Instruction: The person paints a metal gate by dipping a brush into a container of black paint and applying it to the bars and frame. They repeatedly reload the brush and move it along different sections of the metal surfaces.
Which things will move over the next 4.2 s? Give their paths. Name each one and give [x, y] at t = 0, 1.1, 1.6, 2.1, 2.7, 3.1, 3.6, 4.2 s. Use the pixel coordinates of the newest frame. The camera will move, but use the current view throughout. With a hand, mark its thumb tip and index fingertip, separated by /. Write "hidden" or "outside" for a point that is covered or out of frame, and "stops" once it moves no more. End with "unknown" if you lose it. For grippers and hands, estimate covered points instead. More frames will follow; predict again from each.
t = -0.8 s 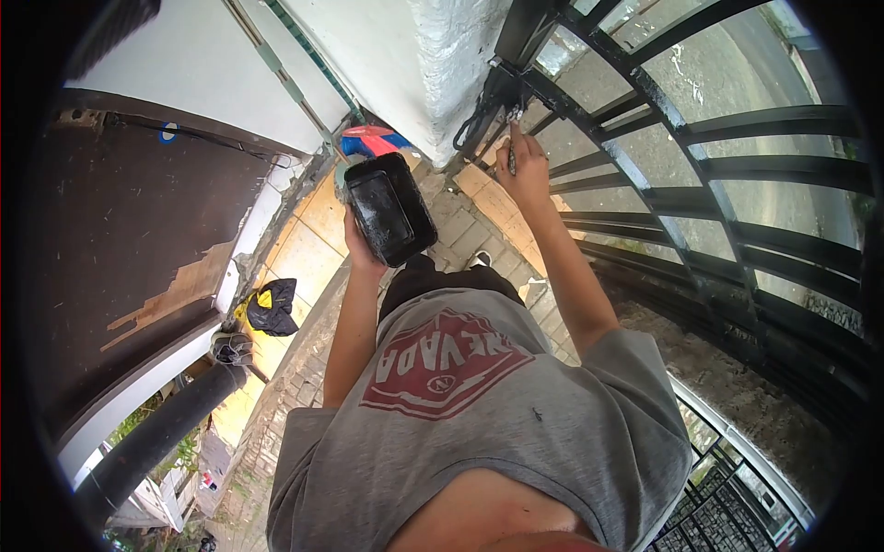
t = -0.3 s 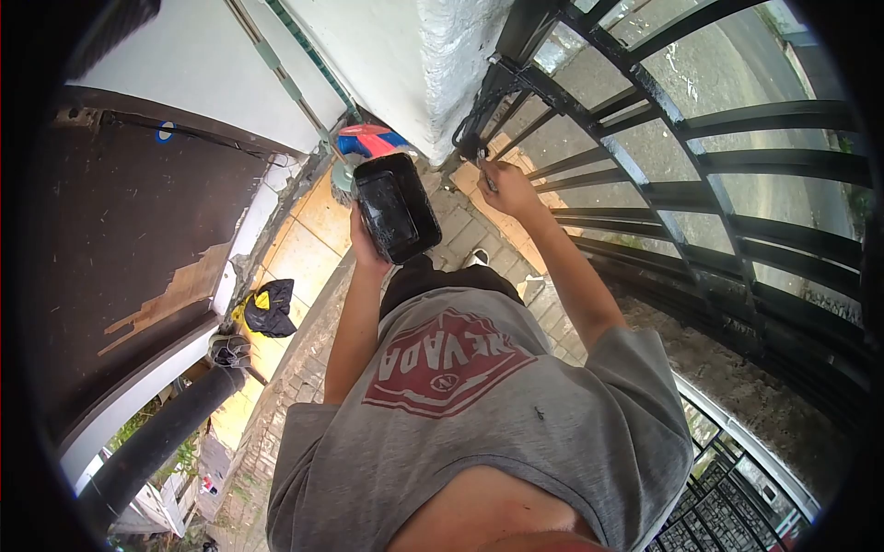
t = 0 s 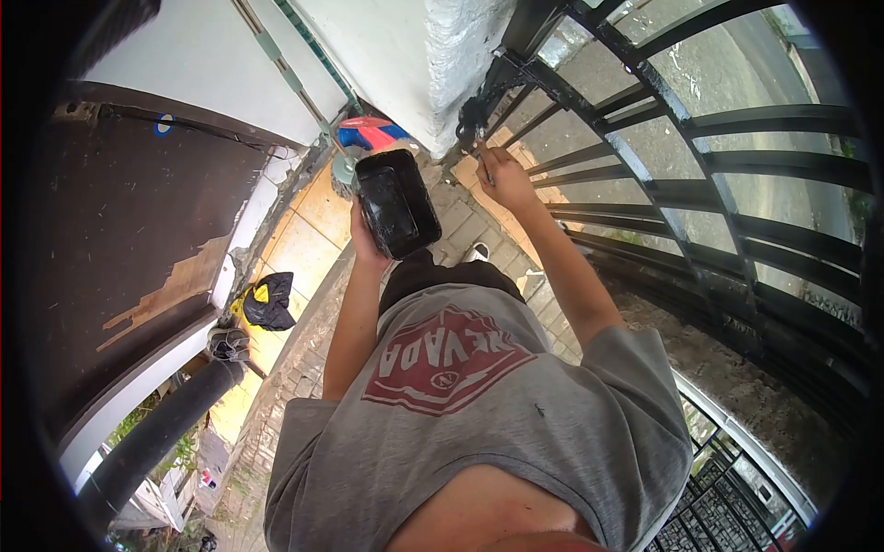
black rectangular paint container: [398, 204] [382, 210] [383, 210] [387, 210] [386, 205] [374, 215] [453, 202] [497, 243]
small paintbrush: [481, 149] [470, 121] [479, 149] [495, 118] [483, 112] [485, 124] [627, 182] [600, 119]
left hand: [353, 198]/[387, 184] [341, 203]/[372, 187] [344, 205]/[374, 188] [348, 203]/[378, 188] [343, 198]/[377, 183] [330, 211]/[364, 192] [414, 182]/[450, 172] [464, 226]/[493, 213]
right hand: [482, 169]/[482, 142] [463, 146]/[470, 132] [481, 168]/[482, 147] [482, 140]/[492, 134] [466, 135]/[474, 125] [478, 141]/[484, 129] [613, 193]/[624, 181] [579, 138]/[590, 132]

